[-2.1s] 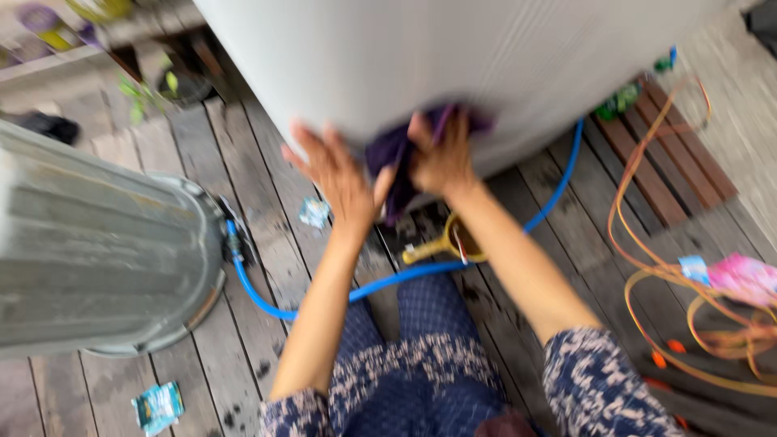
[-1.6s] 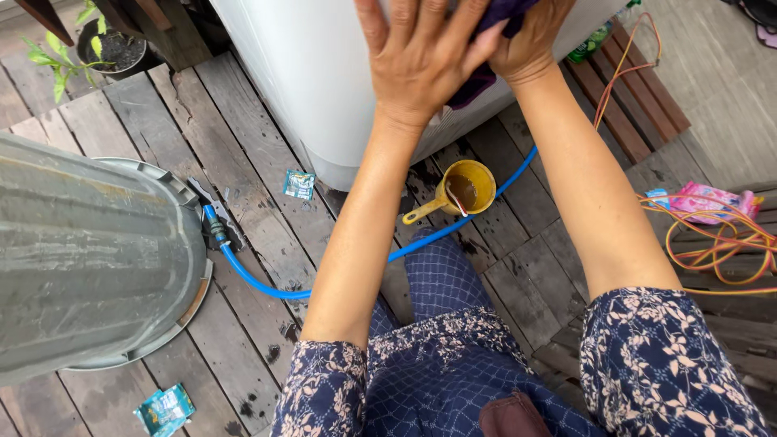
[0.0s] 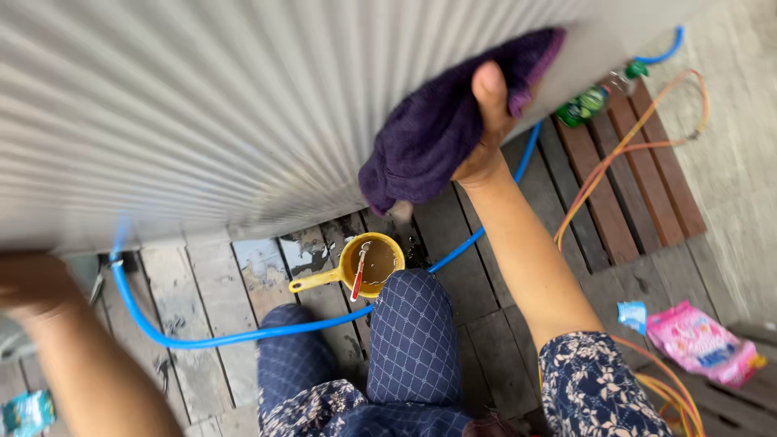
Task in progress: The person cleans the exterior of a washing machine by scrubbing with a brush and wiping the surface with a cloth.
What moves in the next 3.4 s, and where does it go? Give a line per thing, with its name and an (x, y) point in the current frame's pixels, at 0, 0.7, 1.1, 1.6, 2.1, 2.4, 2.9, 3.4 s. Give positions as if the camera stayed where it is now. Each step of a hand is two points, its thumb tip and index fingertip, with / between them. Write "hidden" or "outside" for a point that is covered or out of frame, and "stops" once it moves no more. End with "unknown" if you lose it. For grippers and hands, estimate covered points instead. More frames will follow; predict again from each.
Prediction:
purple cloth: (439, 127) (497, 116) (533, 100) (517, 123) (599, 47) (543, 13) (551, 124) (599, 94)
yellow plastic water scoop: (370, 266) (343, 245) (253, 280) (255, 307) stops
left hand: (114, 209)/outside (318, 245)/(309, 244) (229, 285)/(225, 293) (199, 277)/(183, 264) (261, 196)/(212, 188) (321, 157)/(256, 154) (346, 197)/(292, 203) (341, 180)/(282, 181)
right hand: (428, 89)/(473, 41) (493, 66)/(535, 28) (491, 70)/(520, 30) (487, 133)/(510, 100) (538, 59)/(570, 14) (534, 37)/outside (548, 153)/(569, 100) (581, 116)/(653, 38)

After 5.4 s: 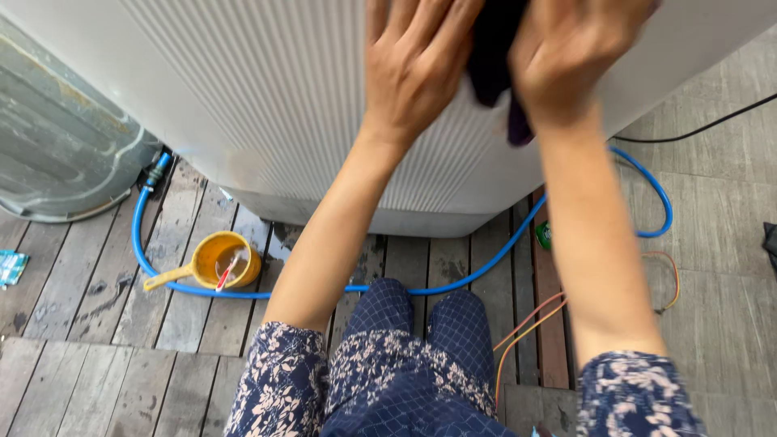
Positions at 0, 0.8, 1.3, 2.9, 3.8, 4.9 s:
purple cloth: (498, 51) (411, 90) (385, 155) (519, 86) (266, 253) (214, 264)
red and white brush: (227, 271) (227, 271) (227, 271) (227, 271) (227, 271) (250, 258)
left hand: (459, 25)/outside (418, 124)/(390, 82) (380, 161)/(372, 141) unknown
right hand: (519, 14)/outside (442, 102)/(431, 82) (411, 152)/(405, 146) (569, 48)/(564, 55) (327, 228)/(315, 219) (307, 283)/(302, 268)

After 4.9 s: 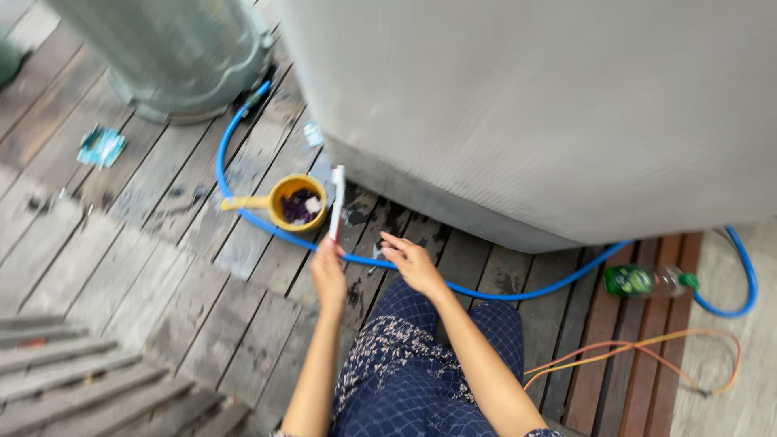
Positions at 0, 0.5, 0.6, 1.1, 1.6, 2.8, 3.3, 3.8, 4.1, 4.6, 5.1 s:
red and white brush: (336, 209) (692, 125) (768, 99) (716, 61) (645, 101) (766, 114) (699, 159) (696, 138) (689, 113) (634, 119) (679, 103)
left hand: (325, 240)/(338, 249) (518, 186)/(548, 157) (529, 115)/(563, 78) (541, 83)/(512, 25) (545, 80)/(521, 24) (550, 89)/(535, 38) (512, 99)/(495, 61) (550, 82)/(538, 38) (543, 88)/(533, 31) (530, 91)/(522, 36) (531, 82)/(521, 29)
right hand: (388, 250)/(386, 233) (680, 181)/(709, 150) (742, 162)/outside (727, 126)/(742, 97) (704, 131)/(704, 99) outside (748, 169)/(711, 141) (738, 162)/(711, 135) (720, 147)/(727, 111) (693, 137)/(679, 106) (676, 139)/(717, 99)

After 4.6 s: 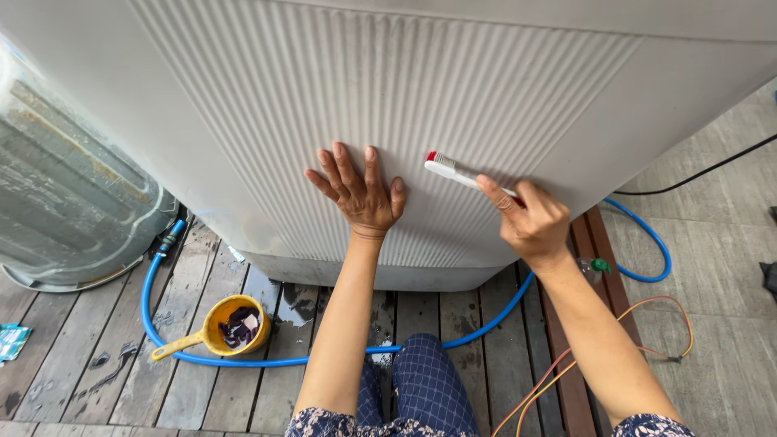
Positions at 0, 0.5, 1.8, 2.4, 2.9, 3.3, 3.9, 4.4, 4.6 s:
red and white brush: (471, 181) (493, 162) (487, 172) (632, 73) (489, 103) (543, 121) (665, 102) (611, 118) (559, 161)
left hand: (394, 180)/(367, 148) (392, 173)/(365, 143) (424, 140)/(417, 102) (427, 142)/(416, 104) stops
right hand: (515, 182)/(490, 168) (506, 185)/(510, 157) (486, 195)/(506, 166) (566, 137)/(613, 107) (503, 151)/(527, 117) (550, 161)/(578, 135) (611, 157)/(659, 126) (599, 162)/(630, 134) (574, 179)/(585, 152)

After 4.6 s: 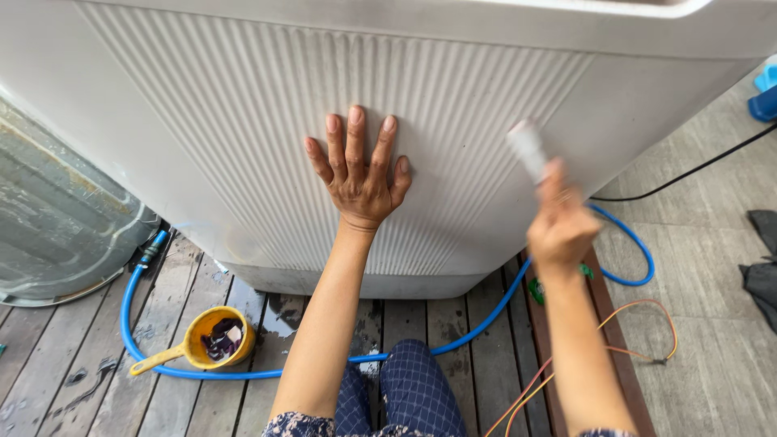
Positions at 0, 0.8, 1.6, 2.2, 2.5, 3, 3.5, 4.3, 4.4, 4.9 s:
red and white brush: (537, 164) (457, 199) (486, 108) (486, 106) (452, 167) (500, 198) (483, 199) (597, 140) (520, 163) (506, 171)
left hand: (399, 153)/(389, 116) (400, 151)/(389, 114) (401, 148)/(392, 112) (403, 149)/(394, 112) (396, 148)/(384, 113) (397, 152)/(383, 115) (396, 149)/(383, 111) (407, 152)/(398, 122) (419, 150)/(406, 126) (425, 152)/(413, 131)
right hand: (553, 182)/(561, 155) (474, 217)/(468, 192) (488, 156)/(497, 129) (501, 143)/(510, 111) (473, 188)/(474, 163) (505, 220)/(516, 196) (485, 218)/(498, 196) (564, 166)/(585, 140) (520, 201)/(535, 175) (498, 202)/(514, 175)

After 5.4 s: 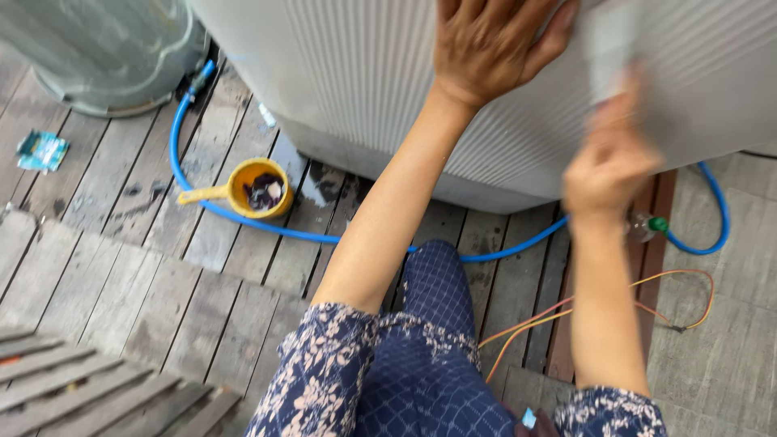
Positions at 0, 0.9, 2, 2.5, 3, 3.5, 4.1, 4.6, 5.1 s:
red and white brush: (609, 67) (616, 34) outside outside outside (717, 28) (588, 113) (627, 118) (618, 98)
left hand: (565, 8)/outside outside (542, 3)/outside (533, 2)/outside (532, 5)/outside (522, 12)/outside (519, 12)/outside (520, 55)/outside (472, 143)/(480, 92)
right hand: (617, 120)/(649, 81) (639, 72)/(686, 20) outside (775, 21)/outside (710, 74)/outside (661, 96)/(733, 61) (573, 144)/(617, 118) (597, 154)/(642, 131) (583, 140)/(629, 112)

